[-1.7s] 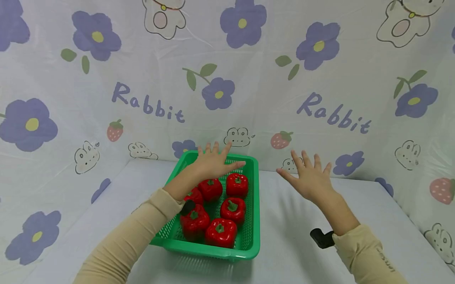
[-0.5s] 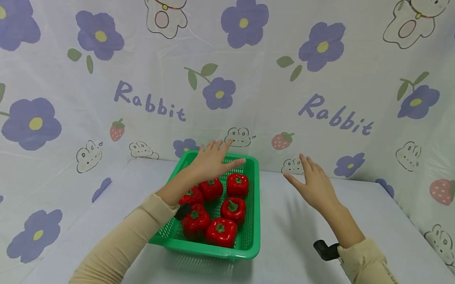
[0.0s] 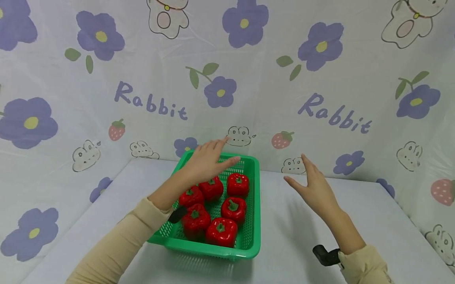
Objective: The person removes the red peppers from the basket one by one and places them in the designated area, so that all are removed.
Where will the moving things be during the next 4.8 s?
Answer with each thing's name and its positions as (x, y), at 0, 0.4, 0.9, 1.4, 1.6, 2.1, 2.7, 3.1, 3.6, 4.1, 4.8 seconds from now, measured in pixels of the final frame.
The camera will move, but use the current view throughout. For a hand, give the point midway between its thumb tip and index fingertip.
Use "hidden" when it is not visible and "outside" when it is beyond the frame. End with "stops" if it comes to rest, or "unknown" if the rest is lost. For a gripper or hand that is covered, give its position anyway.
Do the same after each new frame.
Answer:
left hand: (237, 147) (229, 148) (215, 150) (195, 157) (187, 159) (178, 171) (181, 179) stops
right hand: (292, 163) (290, 167) (287, 171) (282, 174) (280, 174) (278, 174) (274, 175) (270, 175) (263, 175) (256, 175) (246, 174)

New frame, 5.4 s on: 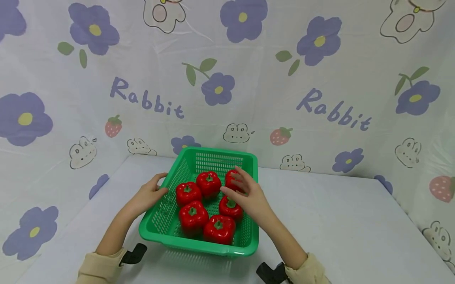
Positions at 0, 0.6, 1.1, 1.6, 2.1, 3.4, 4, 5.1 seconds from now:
red bell pepper: (193, 217) (193, 217) (193, 217) (193, 217) (193, 217) (188, 217) (190, 212) (223, 185)
right hand: (233, 174) (219, 180) (210, 184) (205, 191) (202, 198) (194, 203) (198, 197) (230, 174)

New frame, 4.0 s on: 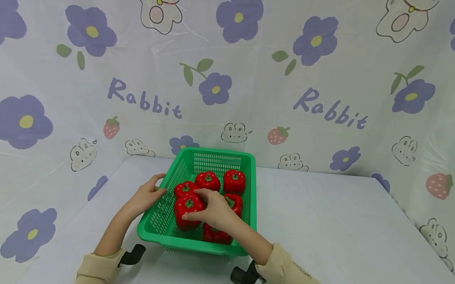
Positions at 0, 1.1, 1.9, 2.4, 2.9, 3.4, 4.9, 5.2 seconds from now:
red bell pepper: (189, 211) (221, 184) (257, 169) (272, 173) (279, 183) (282, 193) (283, 198) (281, 197)
right hand: (197, 196) (229, 173) (265, 160) (278, 164) (284, 173) (285, 182) (284, 186) (283, 187)

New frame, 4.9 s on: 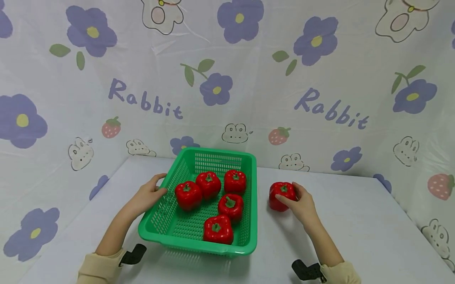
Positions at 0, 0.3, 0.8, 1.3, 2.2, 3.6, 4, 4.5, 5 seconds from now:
right hand: (284, 186) (283, 186) (286, 183) (287, 178) (275, 173) (249, 187) (241, 191) (230, 202) (226, 209)

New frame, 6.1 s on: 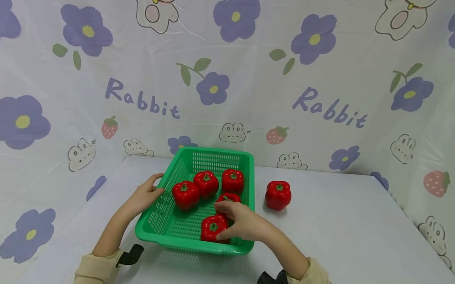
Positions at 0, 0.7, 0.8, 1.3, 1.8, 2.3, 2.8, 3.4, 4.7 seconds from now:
red bell pepper: (215, 230) (212, 227) (211, 227) (205, 227) (201, 221) (209, 211) (226, 200) (256, 185) (311, 182)
right hand: (219, 213) (213, 211) (212, 211) (210, 215) (209, 206) (218, 198) (235, 188) (263, 177) (314, 173)

